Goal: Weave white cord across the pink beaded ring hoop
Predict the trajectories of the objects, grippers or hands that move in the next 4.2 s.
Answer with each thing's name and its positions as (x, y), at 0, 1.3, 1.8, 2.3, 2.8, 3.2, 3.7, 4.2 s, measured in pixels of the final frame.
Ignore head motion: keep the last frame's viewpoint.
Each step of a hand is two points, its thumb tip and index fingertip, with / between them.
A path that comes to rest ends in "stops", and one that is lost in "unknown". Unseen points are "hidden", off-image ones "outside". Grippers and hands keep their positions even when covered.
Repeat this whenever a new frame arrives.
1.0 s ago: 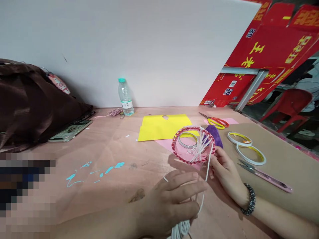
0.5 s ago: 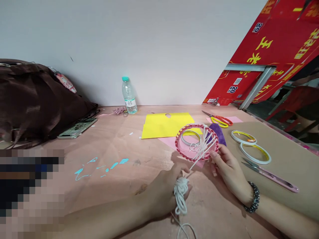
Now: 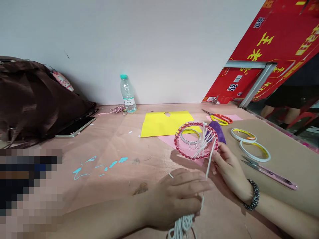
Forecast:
long white cord: (183, 224) (181, 211) (183, 209) (182, 226) (182, 187) (184, 226) (182, 190) (185, 232)
left hand: (200, 214)/(197, 208) (195, 200)/(190, 200) (192, 197)/(190, 189) (199, 209)/(201, 210) (188, 185)/(189, 178) (195, 206)/(195, 208) (186, 186)/(187, 183) (199, 220)/(188, 214)

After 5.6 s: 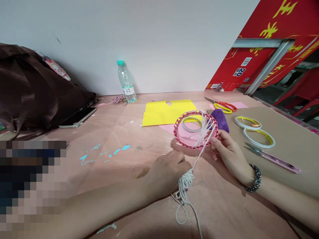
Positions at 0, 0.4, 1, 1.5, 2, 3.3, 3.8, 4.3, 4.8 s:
pink beaded ring hoop: (196, 129) (194, 132) (195, 132) (196, 132) (195, 133) (186, 130) (170, 116) (175, 109) (187, 104)
long white cord: (184, 185) (184, 218) (186, 216) (187, 220) (178, 196) stops
left hand: (186, 173)/(186, 172) (194, 198)/(195, 199) (198, 195)/(197, 195) (198, 194)/(197, 197) (159, 179)/(191, 179) (170, 134)/(172, 133) (161, 126)/(161, 123) (167, 121)/(172, 122) (181, 114)/(181, 117)
right hand: (211, 138)/(210, 138) (209, 140)/(206, 137) (208, 142)/(209, 140) (209, 142)/(209, 140) (205, 146)/(207, 137) (214, 143)/(213, 139) unknown

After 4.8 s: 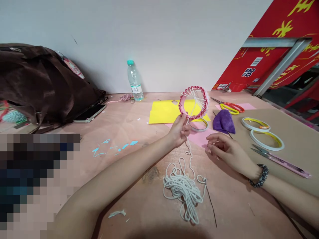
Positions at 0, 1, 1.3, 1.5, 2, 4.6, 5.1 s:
pink beaded ring hoop: (193, 103) (201, 108) (206, 109) (208, 110) (217, 116) (204, 111) (193, 102)
long white cord: (183, 189) (182, 184) (182, 184) (182, 184) (183, 184) (184, 161) (178, 161)
thin metal needle: (211, 206) (218, 141) (221, 133) (222, 133) hidden hidden hidden
left hand: (187, 112)/(187, 116) (192, 118)/(189, 117) (194, 119)/(192, 118) (196, 119)/(193, 119) (201, 123)/(200, 123) (189, 120)/(194, 124) (180, 114)/(184, 115)
right hand: (208, 145)/(206, 140) (228, 145)/(227, 143) (237, 146)/(223, 143) (239, 148)/(224, 142) (232, 143)/(221, 141) outside unknown

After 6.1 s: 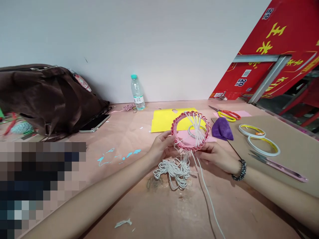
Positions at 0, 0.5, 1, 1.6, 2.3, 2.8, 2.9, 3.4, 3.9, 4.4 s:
pink beaded ring hoop: (190, 131) (190, 137) (189, 136) (183, 129) (192, 140) (184, 131) (189, 137) (186, 133) (187, 135) (188, 136)
left hand: (177, 136)/(178, 133) (175, 143)/(176, 139) (175, 141)/(177, 137) (170, 138)/(174, 136) (176, 144)/(179, 139) (170, 139)/(174, 136) (174, 142)/(178, 137) (171, 139)/(175, 136) (171, 140)/(176, 137) (172, 141)/(178, 137)
right hand: (194, 156)/(193, 156) (199, 159)/(191, 153) (202, 157)/(196, 153) unknown

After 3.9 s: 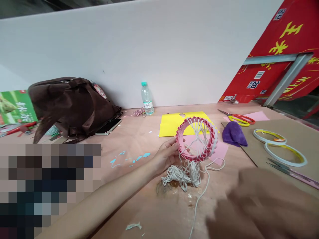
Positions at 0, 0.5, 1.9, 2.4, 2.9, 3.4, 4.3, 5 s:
long white cord: (183, 175) (183, 176) (184, 175) (182, 177) (182, 176) (183, 175) (185, 175) (190, 171)

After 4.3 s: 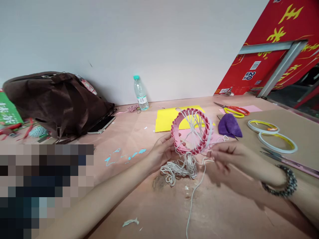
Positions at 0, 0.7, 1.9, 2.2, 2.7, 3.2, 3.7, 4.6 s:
long white cord: (180, 169) (186, 165) (196, 159) (194, 161) (195, 161) (197, 158) (217, 150) (199, 158)
right hand: (210, 155)/(210, 163) (228, 132)/(227, 133) (225, 133)/(222, 126) (206, 171)/(197, 168) (207, 175)/(194, 154) (213, 162)/(205, 135) (228, 133)/(225, 128) (210, 169)/(199, 140)

